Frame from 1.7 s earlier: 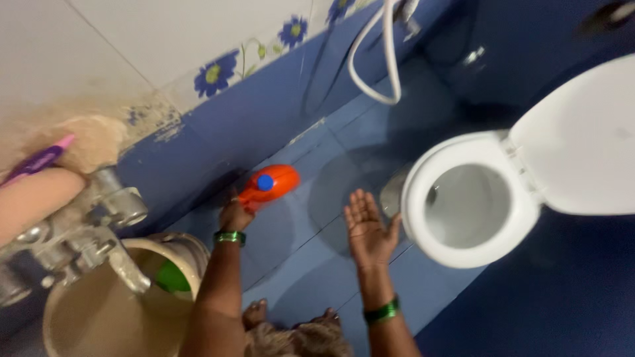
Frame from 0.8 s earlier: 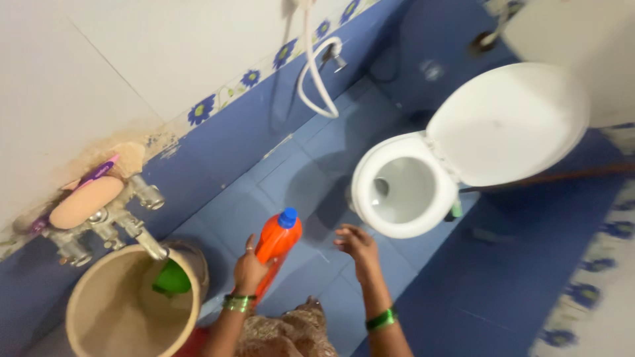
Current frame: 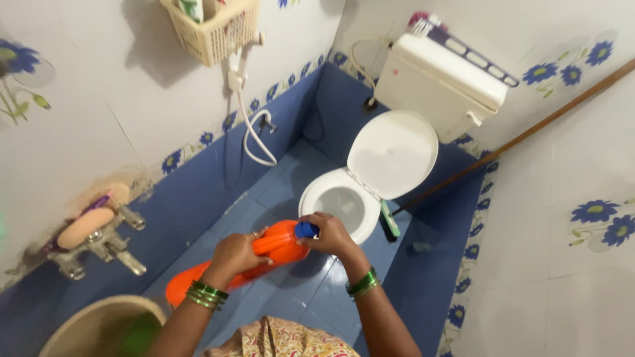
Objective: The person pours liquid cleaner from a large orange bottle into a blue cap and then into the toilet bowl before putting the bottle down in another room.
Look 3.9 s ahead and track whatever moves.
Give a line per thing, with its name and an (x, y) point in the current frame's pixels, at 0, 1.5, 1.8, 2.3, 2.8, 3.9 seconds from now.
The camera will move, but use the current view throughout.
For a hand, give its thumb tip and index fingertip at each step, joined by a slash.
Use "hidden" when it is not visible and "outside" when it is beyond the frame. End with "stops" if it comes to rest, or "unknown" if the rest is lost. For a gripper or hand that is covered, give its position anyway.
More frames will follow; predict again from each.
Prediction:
large orange bottle: (243, 262) (209, 233) (227, 215) (238, 184) (224, 167) (182, 173)
blue bottle cap: (306, 231) (308, 231) (324, 223) (333, 201) (323, 194) (305, 195)
left hand: (271, 265)/(266, 228) (253, 243)/(262, 209) (278, 228)/(281, 207) (305, 202)/(300, 190) (301, 192)/(299, 174) (282, 187)/(280, 175)
right hand: (302, 242)/(304, 222) (300, 244)/(309, 223) (316, 236)/(322, 215) (327, 213)/(331, 194) (319, 205)/(320, 186) (302, 207)/(299, 188)

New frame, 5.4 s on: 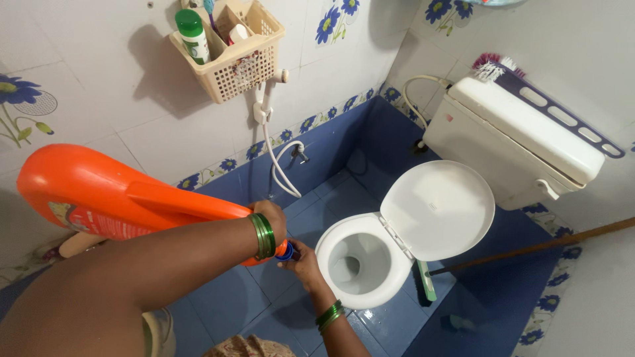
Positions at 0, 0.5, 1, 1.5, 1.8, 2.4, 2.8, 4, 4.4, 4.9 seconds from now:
large orange bottle: (139, 206) (139, 206) (121, 210) (115, 212) (113, 213) (204, 265) (253, 274) (211, 298) (188, 303) (145, 290)
blue bottle cap: (286, 252) (282, 251) (273, 252) (268, 254) (270, 253) (303, 237) (316, 231) (250, 251) (237, 255) (255, 227)
left hand: (261, 247)/(265, 226) (258, 252)/(263, 229) (249, 253)/(253, 231) (242, 256)/(249, 232) (245, 253)/(248, 231) (237, 264)/(239, 233) (256, 284)/(247, 249) (212, 304)/(211, 263) (190, 311)/(190, 269) (147, 296)/(138, 263)
right hand: (279, 265)/(284, 240) (275, 266)/(279, 241) (266, 267)/(269, 242) (262, 268)/(265, 242) (263, 267)/(265, 242) (296, 251)/(301, 227) (311, 245)/(319, 218) (255, 262)/(246, 235) (231, 273)/(238, 241) (244, 242)/(262, 217)

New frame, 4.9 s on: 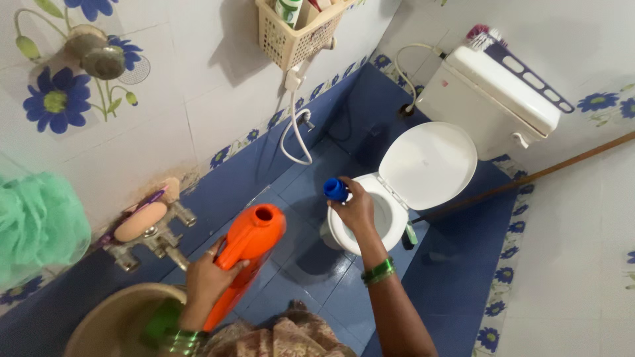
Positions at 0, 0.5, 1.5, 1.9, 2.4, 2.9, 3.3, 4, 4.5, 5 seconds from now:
large orange bottle: (241, 258) (233, 245) (268, 201) (265, 208) (268, 210) (224, 267) (211, 292) (298, 263) (336, 242) (322, 229)
blue bottle cap: (335, 189) (340, 127) (440, 44) (452, 43) (392, 63) (372, 130) (441, 228) (551, 309) (599, 250) (619, 195)
left hand: (247, 262)/(225, 234) (235, 249)/(210, 231) (267, 209)/(243, 196) (268, 216)/(244, 205) (270, 211)/(241, 202) (225, 269)/(197, 249) (207, 297)/(185, 268) (292, 265)/(277, 236) (333, 239)/(316, 214) (317, 235)/(303, 212)
right hand: (328, 203)/(340, 179) (341, 142)/(339, 115) (436, 52)/(445, 41) (443, 51)/(456, 45) (387, 74)/(395, 54) (367, 141)/(376, 116) (436, 238)/(452, 217) (531, 312)/(554, 306) (573, 247)/(598, 251) (617, 194)/outside

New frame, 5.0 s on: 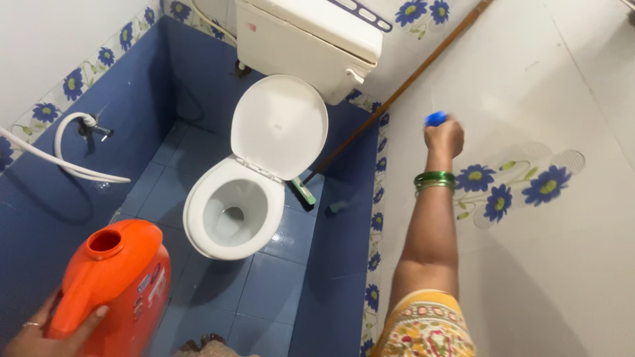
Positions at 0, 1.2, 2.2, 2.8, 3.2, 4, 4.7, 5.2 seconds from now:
large orange bottle: (117, 293) (121, 305) outside outside outside outside outside hidden
blue bottle cap: (436, 120) (427, 121) (328, 273) (29, 342) outside outside outside outside
left hand: (101, 312)/(76, 284) (108, 319)/(76, 292) outside outside unknown
right hand: (434, 121)/(449, 114) (422, 125)/(435, 119) (325, 279)/(336, 266) outside/(23, 333) outside outside outside outside

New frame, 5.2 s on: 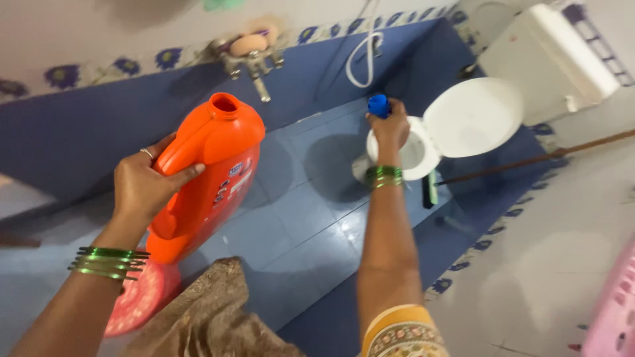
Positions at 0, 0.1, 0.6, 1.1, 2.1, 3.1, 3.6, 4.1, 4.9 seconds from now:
large orange bottle: (206, 177) (191, 186) (137, 200) (1, 232) outside (8, 217) (18, 210) (22, 219) outside
blue bottle cap: (378, 105) (395, 97) (387, 200) (322, 240) outside (36, 211) (30, 215) outside outside
left hand: (200, 167)/(173, 137) (188, 173)/(158, 144) (128, 198)/(104, 167) outside outside outside (6, 208)/(53, 222) (17, 211)/(57, 220) outside
right hand: (368, 115)/(389, 102) (381, 101)/(402, 93) (375, 206)/(390, 194) (309, 247)/(328, 238) outside (29, 227)/(35, 203) (21, 236)/(34, 205) outside outside

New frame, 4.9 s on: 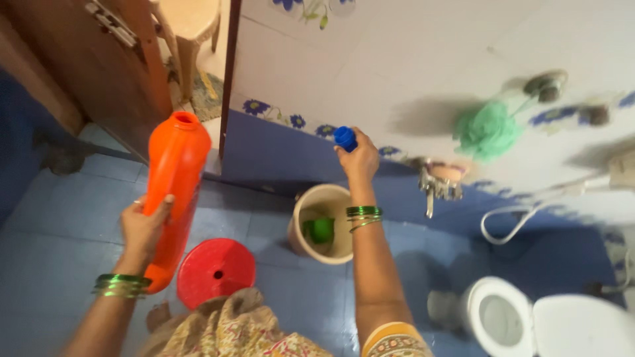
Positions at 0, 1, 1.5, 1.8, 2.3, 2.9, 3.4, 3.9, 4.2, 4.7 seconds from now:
large orange bottle: (175, 193) (187, 160) (156, 196) (160, 239) (212, 201) (277, 203) (310, 304) outside outside outside
blue bottle cap: (345, 138) (351, 167) outside outside outside outside outside outside outside outside
left hand: (172, 196)/(170, 200) (170, 170)/(171, 168) (129, 198)/(132, 199) (131, 232)/(137, 232) (184, 186)/(186, 193) (262, 190)/(264, 189) (294, 279)/(292, 278) outside outside outside
right hand: (336, 152)/(349, 130) (332, 172)/(358, 158) outside outside outside outside outside outside outside outside

